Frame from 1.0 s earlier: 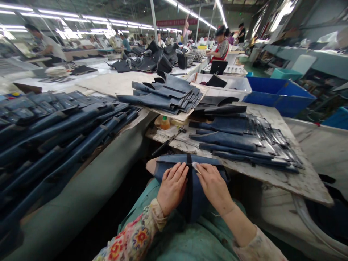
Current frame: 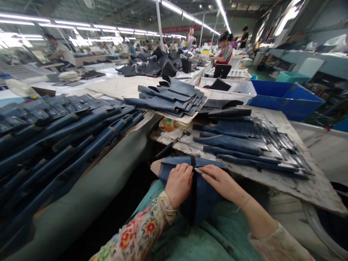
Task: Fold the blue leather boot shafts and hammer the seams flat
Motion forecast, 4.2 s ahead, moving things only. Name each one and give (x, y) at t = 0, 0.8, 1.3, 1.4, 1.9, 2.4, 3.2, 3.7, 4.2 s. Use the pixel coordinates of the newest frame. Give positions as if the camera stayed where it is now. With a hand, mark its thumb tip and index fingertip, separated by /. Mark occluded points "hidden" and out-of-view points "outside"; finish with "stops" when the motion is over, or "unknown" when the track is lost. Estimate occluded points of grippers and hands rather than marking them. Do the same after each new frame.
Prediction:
black-handled hammer: (173, 143) (173, 143) (173, 143) (173, 143) (173, 143) (173, 143) (173, 143) (169, 139) (170, 167)
small white-tipped folding tool: (198, 170) (195, 166) (195, 168) (191, 168) (174, 165) (165, 164) (202, 176) stops
left hand: (193, 173)/(193, 171) (193, 177)/(195, 170) (184, 178)/(187, 170) (184, 178)/(187, 170) (170, 176)/(173, 166) (160, 174)/(162, 164) (157, 153)/(157, 149) (164, 146)/(161, 149) (155, 183)/(158, 190)
right hand: (204, 175)/(198, 171) (200, 170)/(193, 165) (201, 173)/(194, 168) (196, 172)/(190, 168) (178, 170)/(173, 167) (168, 170)/(163, 166) (207, 185)/(203, 176) stops

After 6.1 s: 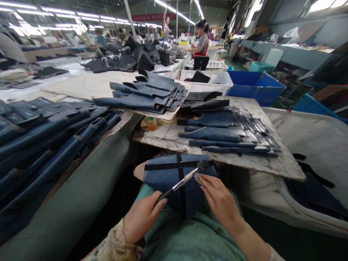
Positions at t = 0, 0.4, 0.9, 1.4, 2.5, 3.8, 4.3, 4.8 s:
blue leather boot shaft: (181, 181) (182, 181) (181, 180) (181, 179) (180, 180) hidden (270, 179) (323, 187)
black-handled hammer: (181, 183) (188, 174) (190, 172) (186, 169) (158, 137) hidden (156, 142) (156, 142)
small white-tipped folding tool: (198, 178) (200, 177) (200, 177) (201, 177) (216, 167) (154, 30) hidden hidden
left hand: (165, 200)/(166, 204) (173, 191)/(172, 198) (178, 185)/(174, 192) (172, 187)/(171, 193) (151, 146)/(150, 142) unknown
right hand: (204, 187)/(197, 177) (206, 187)/(198, 177) (207, 188)/(200, 177) (208, 187)/(200, 177) (213, 173)/(213, 162) (127, 51)/(127, 72) unknown

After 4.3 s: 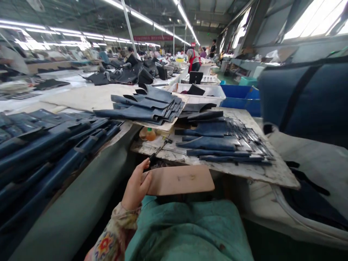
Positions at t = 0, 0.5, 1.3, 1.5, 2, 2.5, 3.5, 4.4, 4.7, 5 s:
blue leather boot shaft: (258, 186) (311, 194) hidden hidden hidden hidden hidden hidden hidden hidden
blue leather boot shaft: hidden hidden (143, 108) (144, 108) (163, 94) (210, 58) (122, 140) (178, 179) (181, 189) (183, 190)
small white-tipped folding tool: hidden hidden (193, 169) (193, 169) (193, 168) (227, 144) (183, 98) (201, 146) (212, 160) (217, 157)
left hand: (151, 173)/(150, 161) (156, 174)/(158, 169) (139, 114)/(140, 108) (145, 108)/(146, 105) unknown

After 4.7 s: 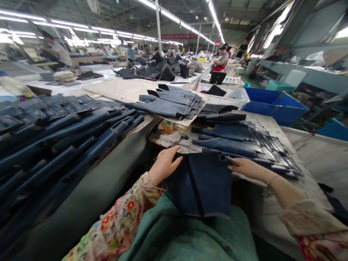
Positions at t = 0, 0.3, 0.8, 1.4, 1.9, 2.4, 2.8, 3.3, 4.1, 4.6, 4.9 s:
blue leather boot shaft: (197, 181) (198, 182) (197, 189) (196, 185) (191, 180) (191, 180) (192, 180) (193, 180) (193, 178) (193, 178) (195, 181)
small white-tipped folding tool: (231, 160) (237, 158) (229, 176) (235, 194) (236, 196) (236, 196) (253, 184) (237, 183) (226, 175) (200, 172) (201, 173)
left hand: (181, 158)/(181, 148) (191, 166)/(190, 154) (187, 169)/(187, 156) (203, 161)/(203, 150) (217, 180)/(225, 172) (215, 178)/(220, 175) (218, 180)/(222, 173) (233, 189)/(230, 176) (220, 184)/(219, 175) (195, 179)/(199, 172) (191, 185)/(195, 173)
right hand: (229, 166)/(232, 171) (232, 162)/(229, 159) (227, 177)/(225, 176) (234, 195)/(227, 186) (235, 197)/(228, 183) (236, 198)/(228, 184) (249, 184)/(247, 175) (241, 188)/(238, 181) (228, 185)/(225, 176) (205, 180)/(199, 172) (205, 180)/(200, 172)

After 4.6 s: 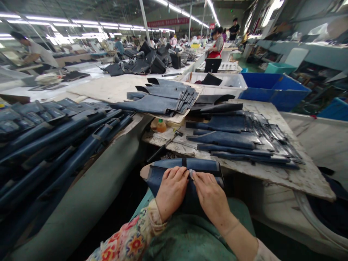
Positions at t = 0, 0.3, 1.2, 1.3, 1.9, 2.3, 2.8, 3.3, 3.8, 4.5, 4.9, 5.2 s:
black-handled hammer: (165, 145) (165, 145) (165, 145) (165, 145) (165, 145) (165, 145) (165, 145) (165, 145) (165, 145) (165, 145) (166, 144) (157, 143)
small white-tipped folding tool: (192, 174) (194, 174) (191, 175) (190, 174) (189, 169) (210, 176) (177, 170) (156, 170) (156, 165) (194, 176) (195, 180) (197, 180)
left hand: (187, 181)/(191, 173) (183, 188)/(187, 175) (183, 182)/(187, 174) (183, 182)/(187, 174) (185, 183)/(188, 173) (178, 182)/(180, 172) (172, 182)/(175, 171) (152, 178)/(154, 168) (153, 178)/(154, 165) (140, 166)/(145, 162) (159, 155)/(157, 151) (152, 151)/(150, 150)
right hand: (198, 182)/(191, 173) (198, 182)/(193, 173) (196, 178)/(190, 174) (196, 178)/(189, 174) (195, 176)/(188, 169) (213, 182)/(208, 176) (182, 175)/(177, 171) (160, 174)/(155, 170) (160, 171)/(156, 172) (204, 180)/(192, 175) (202, 187)/(193, 180) (204, 188)/(195, 179)

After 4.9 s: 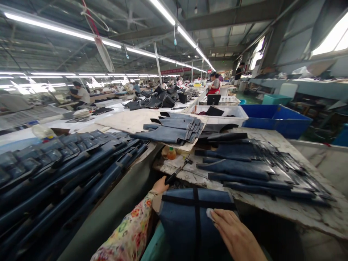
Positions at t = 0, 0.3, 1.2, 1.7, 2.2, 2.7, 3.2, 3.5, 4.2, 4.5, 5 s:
blue leather boot shaft: (197, 217) (198, 219) (191, 219) (186, 217) (190, 215) (196, 217) (186, 221) (188, 220) (187, 223) (188, 222) (186, 218)
black-handled hammer: (177, 173) (169, 171) (175, 222) (163, 216) (170, 220) (175, 226) (163, 230) (151, 228) (149, 225) (171, 229) (196, 217)
small white-tipped folding tool: (210, 214) (213, 213) (209, 220) (205, 218) (210, 220) (219, 221) (206, 222) (209, 224) (205, 228) stops
left hand: (170, 184)/(168, 179) (164, 180)/(162, 178) (155, 248)/(157, 253) (148, 249)/(149, 256) (151, 253)/outside (161, 256)/outside (153, 258)/outside outside outside (155, 257)/(157, 258) (178, 236)/(177, 243)
right hand: (220, 223)/(209, 213) (221, 224)/(211, 213) (218, 232)/(209, 218) (213, 232)/(204, 217) (218, 230)/(207, 214) (229, 234)/(217, 216) (215, 232)/(205, 215) (217, 233)/(207, 215) (217, 239)/(204, 220) (218, 240)/(205, 221) (221, 242)/(205, 221)

